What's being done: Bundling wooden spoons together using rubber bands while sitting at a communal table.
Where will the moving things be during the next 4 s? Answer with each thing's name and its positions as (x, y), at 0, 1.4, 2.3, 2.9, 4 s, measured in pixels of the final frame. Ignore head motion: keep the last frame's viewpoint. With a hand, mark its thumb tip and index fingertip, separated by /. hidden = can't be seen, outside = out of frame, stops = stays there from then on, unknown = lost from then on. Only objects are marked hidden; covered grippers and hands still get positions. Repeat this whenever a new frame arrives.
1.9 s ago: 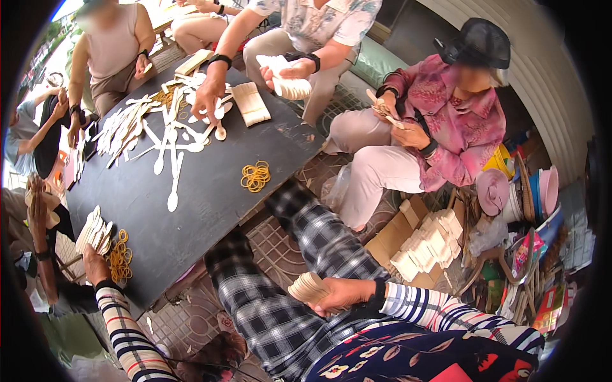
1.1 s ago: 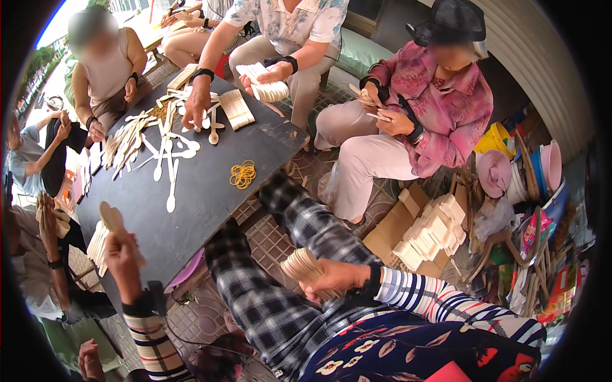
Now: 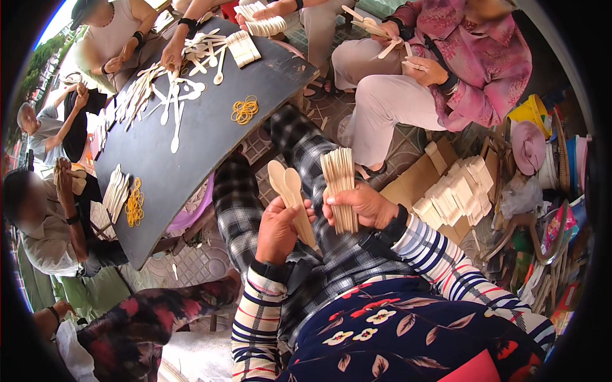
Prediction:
stack of wooden spoons: (340, 189) (314, 211) (314, 225) (316, 232) (313, 244)
small handful of wooden spoons: (292, 202) (298, 214) hidden hidden hidden
left hand: (297, 204)/(301, 195) (301, 217)/(309, 209) (302, 222)/(311, 207) (296, 226)/(292, 199) (315, 249)/(310, 211)
right hand: (328, 197)/(324, 199) (311, 222)/(303, 214) (316, 245)/(298, 228) (320, 255)/(304, 240) (322, 269)/(307, 264)

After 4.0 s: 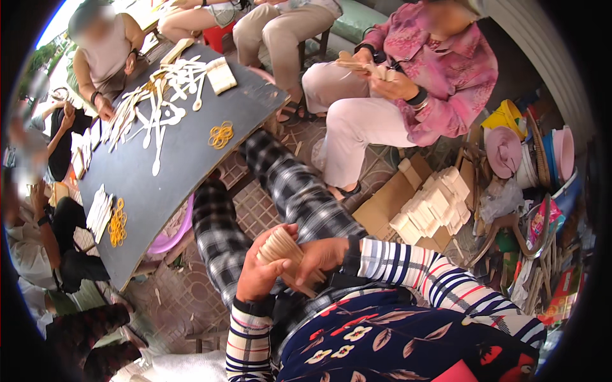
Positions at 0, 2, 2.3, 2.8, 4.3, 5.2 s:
stack of wooden spoons: (289, 258) (281, 245) (281, 241) (279, 246) (268, 244) (281, 245)
left hand: (290, 261)/(284, 227) (292, 249)/(274, 220) (279, 251)/(267, 217) (288, 242)/(282, 229) (271, 237)/(265, 223) (213, 333)/(182, 305)
right hand: (299, 283)/(285, 279) (292, 274)/(283, 265) (293, 269)/(284, 263) (288, 275)/(281, 269) (288, 278)/(276, 265) (292, 277)/(284, 269)

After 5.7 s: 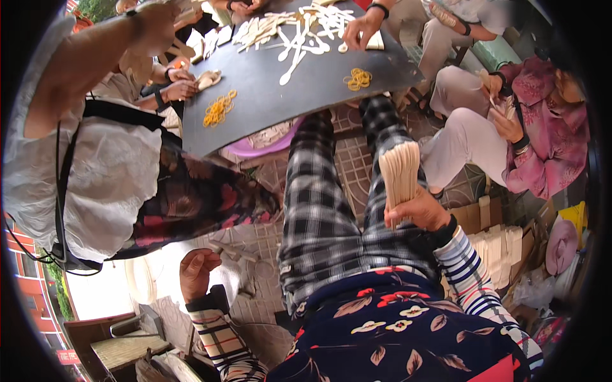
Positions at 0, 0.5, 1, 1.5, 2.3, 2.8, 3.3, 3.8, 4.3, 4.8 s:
stack of wooden spoons: (400, 181) (414, 178) (494, 144) (448, 82) (357, 158) (361, 167) (378, 221) (379, 233) (382, 233) (390, 242)
left hand: (199, 254)/(206, 250) (176, 281)/(182, 280) (106, 284)/(124, 255) outside (368, 173)/(374, 146) (379, 172)/(378, 159) (391, 224)/(395, 210) (393, 228)/(402, 219) (395, 229)/(403, 223) (407, 239)/(408, 233)
right hand: (392, 214)/(388, 203) (403, 210)/(399, 202) (481, 179)/(475, 166) (458, 84)/(425, 40) (355, 200)/(345, 174) (358, 208)/(357, 165) (398, 180)/(374, 170) (388, 197)/(370, 194) (380, 217)/(368, 198) (384, 229)/(377, 210)

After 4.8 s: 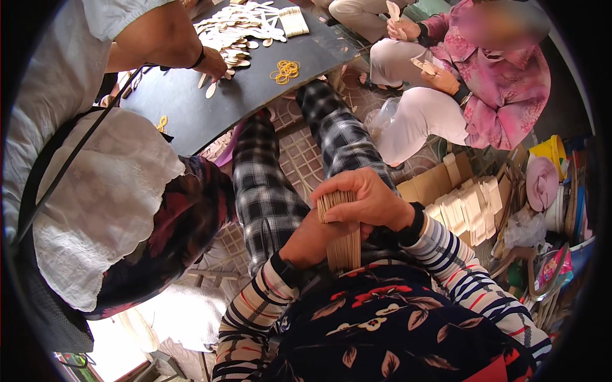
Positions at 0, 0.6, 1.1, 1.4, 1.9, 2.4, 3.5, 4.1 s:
stack of wooden spoons: (341, 229) (329, 223) (329, 227) (333, 226) (330, 234) (334, 238) (329, 244) (326, 258)
left hand: (359, 222)/(361, 215) (345, 213)/(348, 206) (342, 212)/(345, 204) (344, 212)/(349, 204) (333, 224)/(347, 206) (332, 233)/(352, 214) (326, 238)/(344, 223) (326, 249)/(342, 236)
right hand: (329, 218)/(318, 201) (314, 211)/(302, 188) (314, 209)/(302, 197) (316, 208)/(302, 196) (311, 217)/(303, 210) (314, 222)/(305, 214) (307, 230)/(302, 223) (303, 245)/(298, 234)

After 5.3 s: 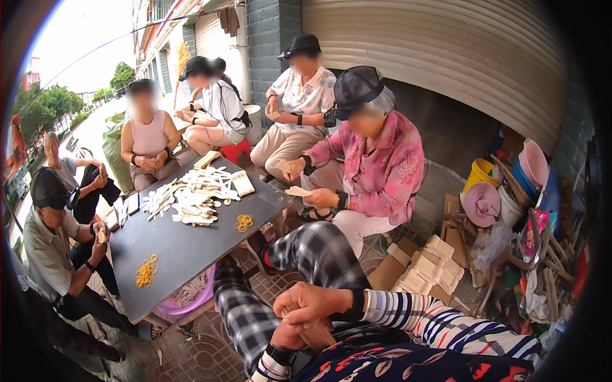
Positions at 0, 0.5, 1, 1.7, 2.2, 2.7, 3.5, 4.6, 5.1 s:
stack of wooden spoons: (310, 328) (309, 328) (309, 327) (306, 326) (307, 330) (298, 335) (298, 338) (271, 316) (147, 256)
left hand: (307, 325)/(318, 314) (304, 326)/(318, 314) (304, 325)/(319, 312) (301, 323)/(312, 311) (303, 326)/(311, 316) (292, 332)/(301, 320) (288, 332)/(296, 317) (272, 308)/(281, 298) (132, 246)/(143, 236)
right hand: (288, 320)/(284, 316) (287, 321)/(281, 316) (287, 319)/(283, 316) (283, 320)/(277, 316) (284, 323)/(278, 320) (273, 329)/(268, 327) (271, 328)/(265, 327) (255, 311)/(239, 304) (223, 146)/(220, 149)

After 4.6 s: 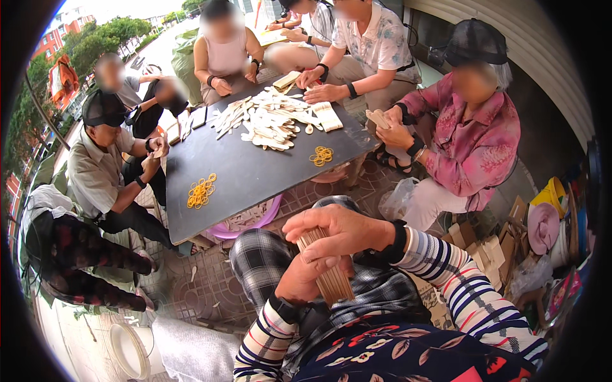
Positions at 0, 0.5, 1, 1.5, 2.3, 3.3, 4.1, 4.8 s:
stack of wooden spoons: (324, 265) (203, 170) (239, 151) (242, 162) stops
single wooden spoon: hidden hidden (308, 114) (308, 114) (307, 131) (295, 142) (301, 150) (294, 128)
left hand: (329, 257)/(341, 248) (188, 158)/(203, 148) (230, 140)/(235, 138) (236, 152)/(241, 152) stops
right hand: (309, 256)/(294, 243) (317, 65)/(312, 68) (305, 134)/(305, 134) (286, 157)/(283, 140) (304, 157)/(308, 145) (304, 155)/(299, 153) (304, 152)/(306, 154) (298, 132)/(294, 132)

